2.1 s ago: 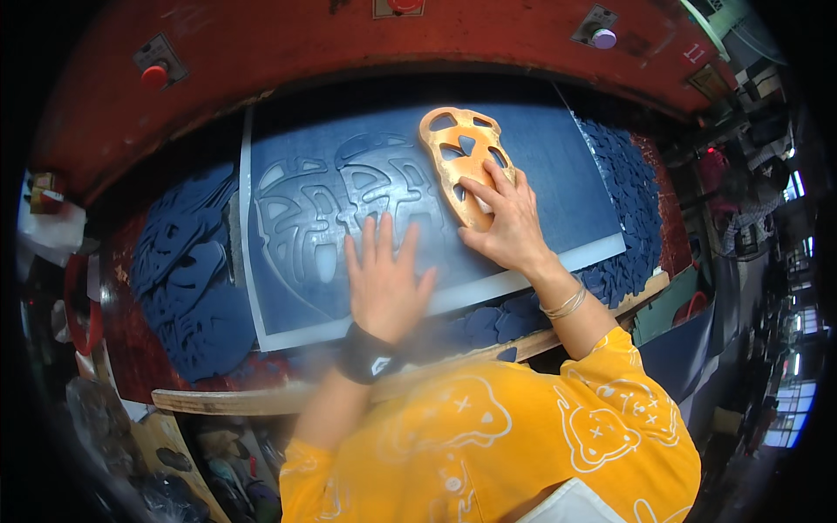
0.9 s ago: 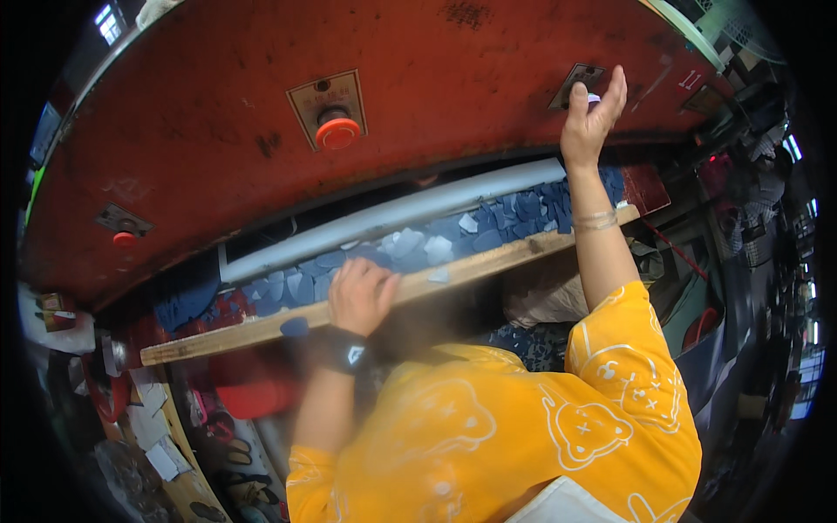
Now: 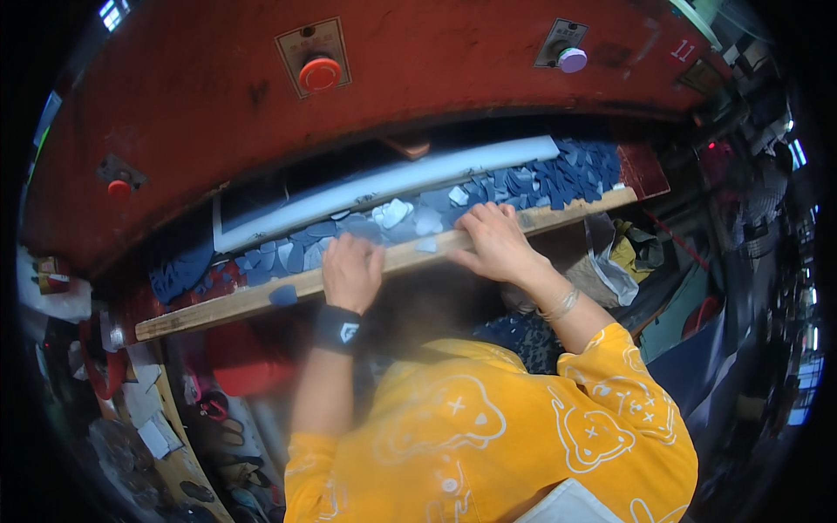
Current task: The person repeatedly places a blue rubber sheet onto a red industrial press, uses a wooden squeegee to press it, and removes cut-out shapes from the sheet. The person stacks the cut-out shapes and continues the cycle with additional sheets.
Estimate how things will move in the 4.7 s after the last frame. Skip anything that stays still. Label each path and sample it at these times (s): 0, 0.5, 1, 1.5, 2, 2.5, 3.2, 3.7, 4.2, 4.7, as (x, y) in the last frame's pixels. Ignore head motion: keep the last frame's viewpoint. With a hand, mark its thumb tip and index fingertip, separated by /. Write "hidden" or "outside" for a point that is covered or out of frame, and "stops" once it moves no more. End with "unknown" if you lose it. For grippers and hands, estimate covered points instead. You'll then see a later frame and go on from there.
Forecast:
orange wooden cutting die: (408, 146) (389, 113) (422, 92) (451, 90) (462, 111) (466, 133) stops
large blue rubber sheet: (353, 167) (353, 167) (353, 167) (385, 156) (383, 173) (391, 175) stops
sliding press table with wooden edge and white board: (392, 222) (391, 210) (391, 210) (391, 210) (391, 210) (411, 214) (408, 229) stops
left hand: (379, 249)/(370, 254) (407, 204)/(403, 187) (391, 94)/(397, 111) (372, 137)/(359, 144) (376, 141)/(360, 147) (340, 223)/(335, 224) (402, 260)/(390, 267) stops
right hand: (457, 251)/(463, 230) (381, 152)/(383, 101) (427, 97)/(422, 74) (457, 95)/(449, 70) (454, 125)/(455, 88) (534, 184)/(524, 172) (576, 67)/(613, 53) (476, 157)/(487, 142) (475, 152)/(491, 142) (571, 61)/(619, 49)

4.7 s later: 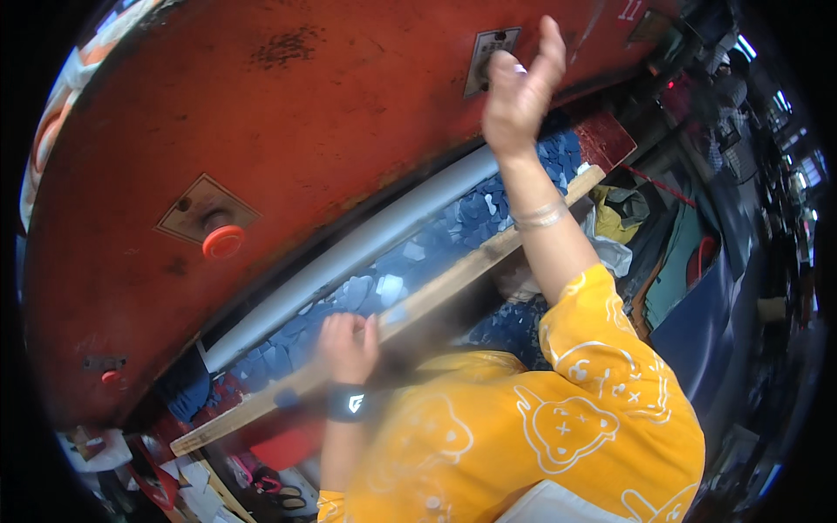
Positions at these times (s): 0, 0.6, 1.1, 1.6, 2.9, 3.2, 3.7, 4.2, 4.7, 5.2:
orange wooden cutting die: (410, 160) (410, 160) (410, 160) (384, 140) (507, 115) (514, 120) stops
large blue rubber sheet: (351, 220) (351, 220) (351, 220) (351, 220) (351, 220) (351, 220) (367, 207) (377, 192) (366, 191) (366, 191)
sliding press table with wooden edge and white board: (386, 275) (381, 273) (378, 274) (399, 316) stops
bunch of blue rubber cut-outs: hidden hidden hidden hidden (414, 160) (405, 146) (275, 98) (263, 79) (384, 45) (271, 42)
left hand: (370, 318)/(361, 327) (366, 315)/(359, 324) (368, 317)/(358, 333) (409, 260)/(394, 209) (435, 207)/(440, 186) (396, 135)/(399, 126) (211, 90)/(220, 78) (173, 43)/(192, 29) outside (281, 14)/(292, 9)
right hand: (488, 60)/(542, 26) (460, 274)/(462, 259) (471, 277)/(469, 261) (386, 182)/(376, 140) (517, 136)/(513, 106) (424, 167)/(433, 148) (447, 177)/(442, 175) (447, 180)/(443, 178) (368, 138)/(375, 122) (415, 109)/(417, 82)

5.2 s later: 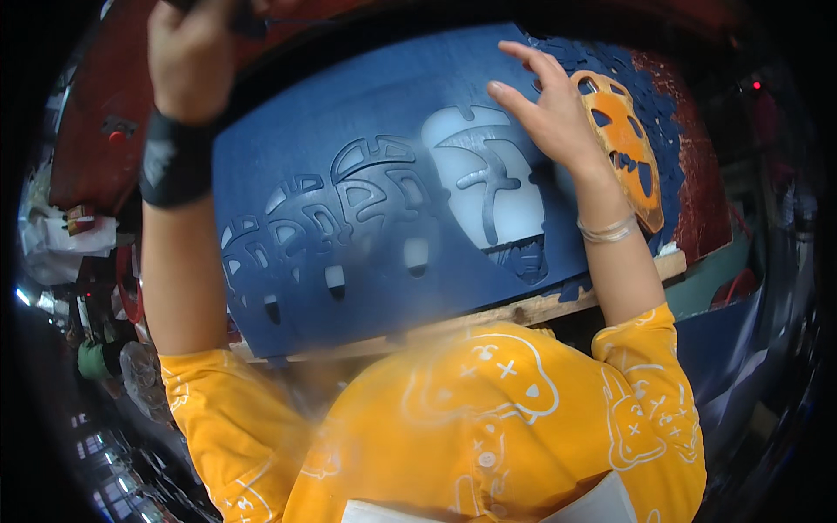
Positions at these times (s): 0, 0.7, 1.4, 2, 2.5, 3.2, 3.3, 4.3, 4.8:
large blue rubber sheet: (399, 190) (399, 190) (422, 177) (372, 193) (328, 231) (344, 213) (343, 214) (338, 202) (338, 202)
bunch of blue rubber cut-outs: (235, 13) (386, 196) (305, 66) (309, 224) (262, 208) (194, 117) (200, 113) (291, 125) (205, 189)
left hand: outside (374, 190)/(390, 184) (220, 48)/(236, 34) (334, 304)/(376, 282) (252, 211)/(265, 160) (102, 123)/(107, 103) (103, 115)/(108, 99) (270, 140)/(276, 94) (86, 160)/(90, 136)
right hand: (492, 92)/(506, 50) (381, 247)/(418, 214) (425, 258)/(421, 257) (436, 255)/(429, 255) (329, 272)/(341, 249) (377, 260)/(395, 263) (377, 261)/(395, 263) (295, 168)/(301, 139) (306, 199)/(257, 151)

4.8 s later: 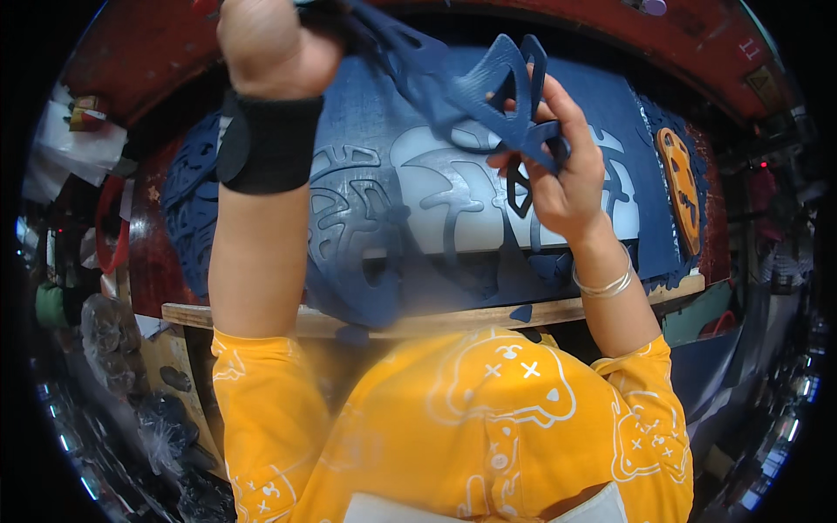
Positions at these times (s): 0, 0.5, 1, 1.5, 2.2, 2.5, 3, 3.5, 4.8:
orange wooden cutting die: (679, 187) (679, 187) (679, 187) (679, 187) (679, 187) (679, 187) (679, 187) (679, 187) (676, 139)
large blue rubber sheet: (484, 177) (484, 177) (484, 177) (484, 177) (492, 174) (498, 174) (486, 151) (480, 133) (480, 144)
bunch of blue rubber cut-outs: (451, 78) (291, 98) (83, 141) hidden hidden hidden hidden hidden hidden
single blue rubber cut-out: (351, 216) (351, 216) (351, 216) (351, 216) (351, 216) (380, 240) (752, 293) hidden hidden
left hand: outside (186, 53)/(208, 24) unknown
right hand: (522, 149)/(518, 81) (430, 207)/(444, 185) (460, 265)/(466, 248) (434, 325)/(429, 303) (389, 328)/(355, 283) (406, 353)/(369, 323) (774, 301)/(763, 270) (703, 232)/(711, 214) (672, 171)/(685, 139)

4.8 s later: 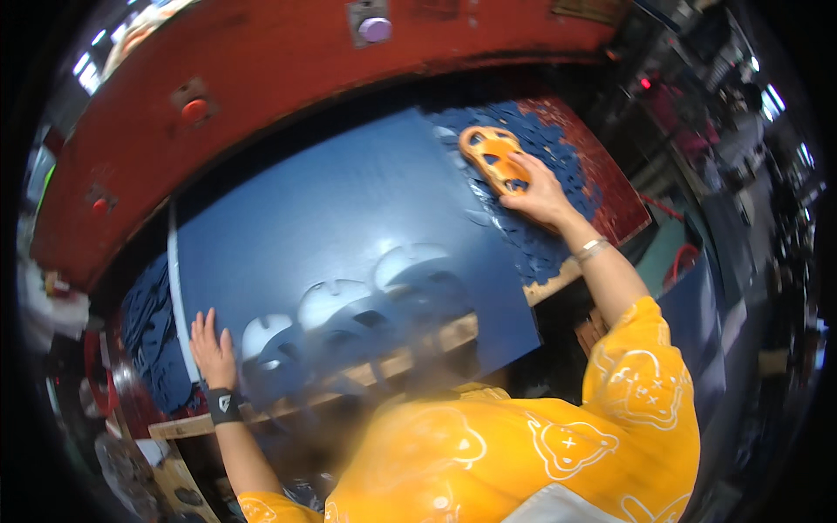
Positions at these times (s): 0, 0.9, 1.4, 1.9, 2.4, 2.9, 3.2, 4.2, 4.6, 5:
orange wooden cutting die: (501, 162) (566, 209) (372, 293) (262, 265) (266, 258) (281, 258) (261, 265) (266, 274) (232, 270) (238, 265)
large blue rubber sheet: (347, 255) (310, 267) (310, 267) (310, 267) (310, 267) (310, 267) (310, 267) (310, 267) (311, 270) (291, 276)
left hand: (223, 334)/(210, 312) (345, 322)/(361, 267) (301, 397)/(333, 340) (240, 365)/(240, 354) (241, 351)/(248, 344) (206, 356)/(198, 337) (213, 353)/(205, 343) (200, 400)/(200, 389) (227, 354)/(216, 340) (228, 352)/(218, 342)
right hand: (504, 199)/(514, 154) (567, 329)/(514, 188) (350, 429)/(330, 245) (236, 343)/(249, 236) (221, 367)/(261, 243) (258, 276)/(244, 233) (230, 258)/(215, 241) (226, 275)/(214, 259) (201, 315)/(202, 262) (217, 307)/(210, 268)

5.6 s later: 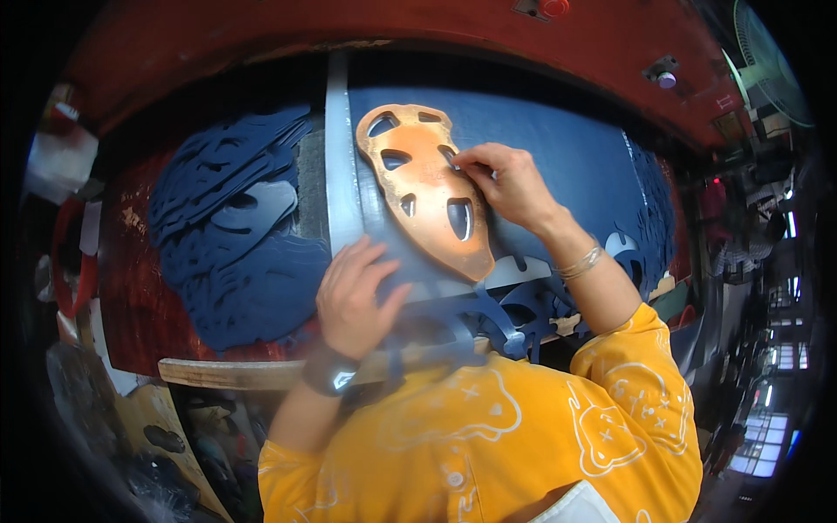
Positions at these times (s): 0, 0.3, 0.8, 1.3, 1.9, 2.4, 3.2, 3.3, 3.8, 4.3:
orange wooden cutting die: (422, 187) (422, 187) (422, 187) (422, 187) (422, 187) (422, 187) (422, 187) (422, 187) (408, 301) (472, 297)
large blue rubber sheet: (504, 216) (497, 225) (476, 214) stops
sliding press table with wooden edge and white board: (438, 307) (438, 307) (461, 285) (464, 286) (466, 291) (475, 315) (472, 440) stops
left hand: (399, 286)/(391, 267) (368, 297)/(368, 285) (426, 336)/(418, 338) (415, 319)/(401, 324) (403, 304)/(389, 308) (414, 340)/(401, 344) (393, 423)/(369, 401) (396, 418)/(373, 395) (391, 423)/(381, 406) (467, 416)/(458, 400)
right hand: (469, 171)/(461, 162) (543, 268)/(539, 236) (596, 228)/(611, 203) (699, 228)/(715, 228) (563, 328)/(565, 304) (577, 360)/(574, 346) (493, 365)/(499, 346) (493, 369)/(502, 355) (429, 419)/(428, 380) (510, 441)/(498, 366)

